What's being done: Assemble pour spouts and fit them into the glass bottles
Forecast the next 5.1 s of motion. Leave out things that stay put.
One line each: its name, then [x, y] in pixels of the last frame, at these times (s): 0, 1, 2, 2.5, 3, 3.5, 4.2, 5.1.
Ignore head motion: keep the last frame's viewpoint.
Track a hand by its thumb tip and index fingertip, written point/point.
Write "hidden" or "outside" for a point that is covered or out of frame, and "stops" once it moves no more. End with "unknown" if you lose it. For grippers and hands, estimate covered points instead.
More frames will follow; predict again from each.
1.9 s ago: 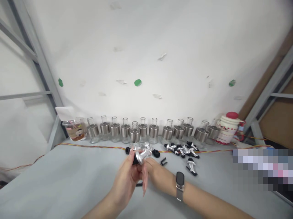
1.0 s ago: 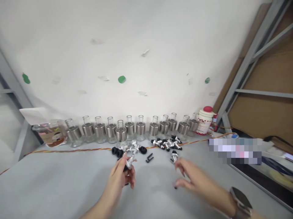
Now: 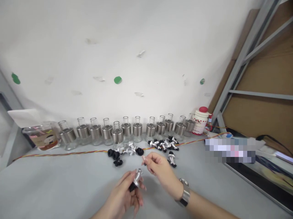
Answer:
silver pour spout with black stopper: [136, 182] [138, 185] [129, 172] [131, 169] [130, 170] [129, 174] [133, 181] [131, 181]
small black spout tip: [145, 164] [143, 174] [133, 162] [134, 161] [133, 160] [138, 167] hidden hidden
black plastic spout lever: [146, 158] [146, 158] [147, 159] [146, 158] [146, 160] [148, 160] [139, 174] [141, 178]
black plastic spout lever: hidden hidden [148, 163] [149, 174] [149, 174] [149, 174] hidden hidden
left hand: [138, 170]/[141, 179] [137, 172]/[141, 180] [138, 168]/[132, 171] [135, 165]/[135, 168] [132, 160]/[134, 165] [130, 159]/[136, 170] [134, 163]/[138, 175] [143, 179]/[137, 182]
right hand: [144, 153]/[145, 162] [141, 165]/[147, 174] [147, 163]/[146, 158] [150, 155]/[145, 156] [146, 161]/[146, 160] [145, 155]/[146, 157] [144, 166]/[147, 165] [146, 170]/[143, 163]

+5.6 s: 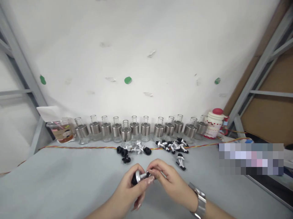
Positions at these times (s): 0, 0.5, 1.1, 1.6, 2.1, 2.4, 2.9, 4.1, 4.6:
silver pour spout with black stopper: [138, 177] [139, 178] [138, 178] [139, 179] [138, 181] [138, 185] [139, 180] [169, 136] [166, 141]
black plastic spout lever: [148, 175] [149, 174] [150, 173] [148, 175] [148, 178] [150, 183] [149, 178] hidden hidden
left hand: [150, 176]/[143, 180] [149, 175]/[145, 181] [146, 172]/[143, 182] [143, 171]/[142, 182] [149, 181]/[143, 185] [154, 188]/[143, 188] [145, 172]/[142, 186] [128, 152]/[132, 145] [127, 153]/[129, 148]
right hand: [151, 170]/[149, 173] [155, 172]/[154, 175] [152, 172]/[155, 177] [153, 173]/[153, 179] [156, 175]/[154, 180] [158, 180]/[155, 184] [153, 177]/[152, 182] [172, 134]/[172, 137] [146, 153]/[145, 151]

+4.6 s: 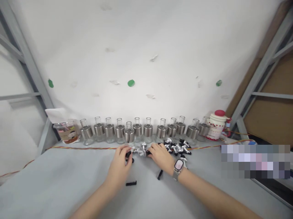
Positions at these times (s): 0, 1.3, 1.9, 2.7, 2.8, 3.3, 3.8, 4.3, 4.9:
black ribbed rubber stopper: [149, 153] [159, 160] [159, 158] [156, 158] [153, 163] [152, 166] [154, 168] [154, 169] [147, 163]
silver metal pour spout: hidden hidden [131, 151] [137, 154] [140, 157] [146, 163] [148, 162] [149, 165] [146, 160]
black ribbed rubber stopper: [128, 155] hidden [127, 156] [128, 161] [128, 162] [130, 166] stops
left hand: [131, 154]/[133, 149] [130, 162]/[137, 153] [131, 151]/[134, 146] [136, 151]/[136, 150] [141, 154]/[140, 154] [146, 161]/[148, 157] [154, 174]/[149, 155] [151, 174]/[152, 161] [150, 165]/[149, 158]
right hand: [149, 154]/[148, 152] [157, 158]/[158, 160] [158, 155]/[158, 157] [157, 161]/[154, 157] [155, 168]/[152, 160] [154, 172]/[149, 163] [157, 175]/[153, 159] [156, 177]/[150, 159] [153, 176]/[149, 157]

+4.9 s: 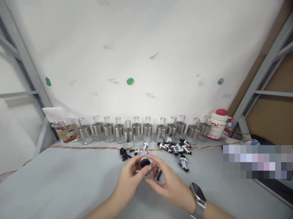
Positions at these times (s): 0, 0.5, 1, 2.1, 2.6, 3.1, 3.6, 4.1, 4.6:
black ribbed rubber stopper: [145, 164] [147, 166] [146, 168] [147, 170] [145, 168] [148, 171] [149, 178] [149, 175] [150, 180]
silver metal pour spout: [145, 160] [146, 162] [145, 164] [146, 166] [144, 164] [150, 168] [153, 176] [152, 173] [153, 177]
left hand: [148, 166]/[148, 158] [146, 160]/[149, 159] [148, 164]/[150, 164] [150, 166]/[151, 168] [146, 165]/[149, 166] [148, 171]/[152, 166] [151, 182]/[153, 179] [151, 176]/[153, 177] [149, 181]/[152, 180]
right hand: [152, 177]/[148, 157] [151, 167]/[151, 164] [150, 169]/[153, 169] [149, 169]/[155, 170] [150, 171]/[152, 170] [149, 180]/[154, 175] [149, 197]/[156, 185] [148, 190]/[156, 183] [150, 188]/[158, 185]

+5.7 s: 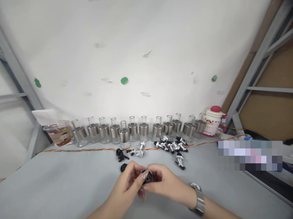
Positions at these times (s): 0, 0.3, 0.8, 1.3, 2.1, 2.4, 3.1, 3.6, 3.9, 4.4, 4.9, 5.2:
black ribbed rubber stopper: [147, 177] [146, 180] [143, 177] [142, 173] [143, 180] [144, 180] [144, 175] [140, 167] [140, 168] [140, 173] stops
silver metal pour spout: [148, 173] [147, 175] [144, 184] [142, 180] hidden hidden hidden [142, 173] [142, 174] [145, 177] stops
left hand: [146, 172]/[145, 176] [147, 175]/[143, 178] [143, 163]/[143, 163] [141, 164]/[143, 166] [143, 167]/[142, 175] [142, 168]/[141, 175] [142, 164]/[143, 172] [137, 161]/[139, 170] [136, 164]/[141, 167] [143, 182]/[137, 190] [142, 180]/[140, 191] [143, 180]/[136, 191]
right hand: [143, 190]/[145, 185] [145, 195]/[149, 188] [143, 201]/[139, 190] [146, 177]/[148, 185] [143, 171]/[141, 182] [143, 170]/[142, 180] [143, 164]/[144, 178] [146, 174]/[147, 186] [142, 183]/[140, 193] [150, 184]/[153, 189] [151, 182]/[154, 188] [152, 182]/[156, 191]

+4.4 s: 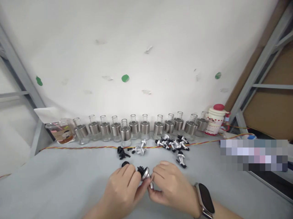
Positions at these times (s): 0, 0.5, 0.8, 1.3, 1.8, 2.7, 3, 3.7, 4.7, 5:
black plastic spout lever: hidden hidden hidden hidden [157, 173] [154, 159] [154, 155] [154, 155] hidden hidden
black ribbed rubber stopper: [141, 171] [143, 170] [143, 170] [142, 165] [125, 155] hidden hidden hidden hidden hidden
silver metal pour spout: [146, 175] [148, 173] [148, 174] [147, 169] [122, 152] [112, 147] [113, 149] [112, 147] stops
left hand: [144, 179]/[138, 187] [143, 177]/[141, 188] [144, 177]/[137, 189] [143, 171]/[139, 166] [122, 148]/[126, 149] [111, 145]/[114, 147] [111, 145]/[116, 145] [112, 141]/[116, 141] [111, 141]/[115, 141] [111, 144]/[114, 146]
right hand: [151, 182]/[154, 187] [152, 180]/[155, 185] [153, 179]/[157, 189] [151, 176]/[155, 183] [157, 184]/[155, 169] [143, 153]/[142, 150] [133, 155]/[129, 155] [133, 153]/[127, 149] [126, 150]/[125, 151] [127, 152]/[125, 153]

